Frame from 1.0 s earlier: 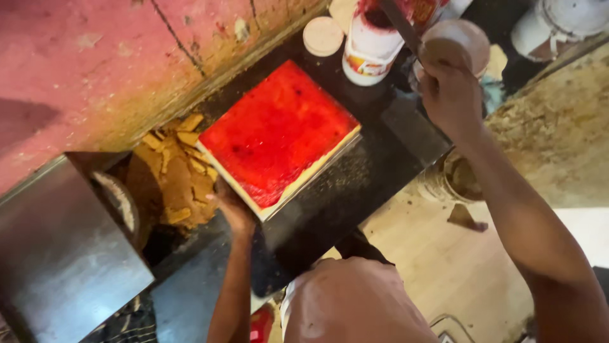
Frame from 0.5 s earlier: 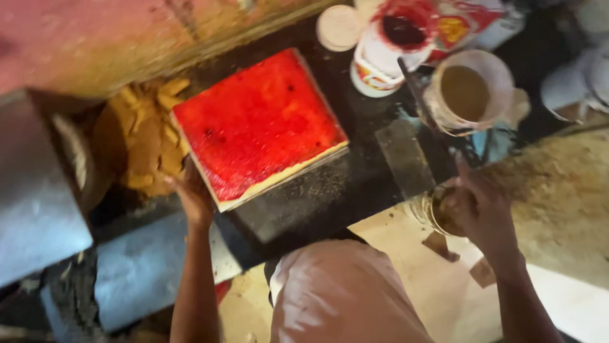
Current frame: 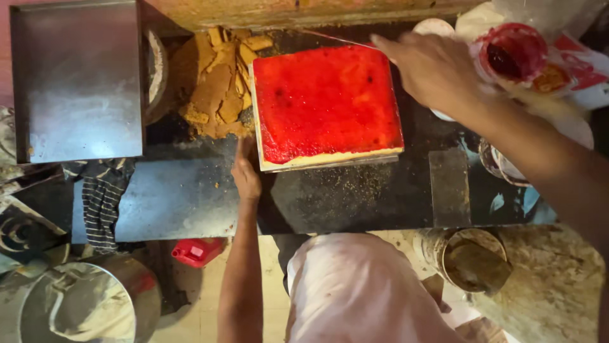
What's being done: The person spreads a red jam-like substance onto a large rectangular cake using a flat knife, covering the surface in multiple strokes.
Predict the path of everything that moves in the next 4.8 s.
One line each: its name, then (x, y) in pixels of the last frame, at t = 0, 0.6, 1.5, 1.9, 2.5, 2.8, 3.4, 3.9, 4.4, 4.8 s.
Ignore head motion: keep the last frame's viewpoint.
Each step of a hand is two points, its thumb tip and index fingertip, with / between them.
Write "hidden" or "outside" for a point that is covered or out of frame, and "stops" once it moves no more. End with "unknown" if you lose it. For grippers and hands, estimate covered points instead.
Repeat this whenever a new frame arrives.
long flat knife with wooden handle: (428, 63) (387, 18) (525, 19) (585, 84) (570, 194) (534, 113) (573, 113) (555, 140) (424, 116) (422, 101)
left hand: (239, 157)/(241, 135) (252, 158)/(240, 137) (253, 156)/(245, 133) (252, 154)/(248, 132) (252, 152)/(248, 131) (251, 153)/(246, 133) (254, 152)/(250, 132) (253, 154)/(249, 136) (232, 181)/(229, 163) (231, 181)/(226, 164)
right hand: (403, 62)/(377, 41) (338, 35)/(312, 34) (491, 28)/(462, 23) (597, 121)/(589, 90) (563, 212)/(577, 181) (540, 107)/(535, 97) (557, 144)/(578, 119) (514, 196)/(542, 164) (369, 144)/(337, 136) (371, 139)/(342, 130)

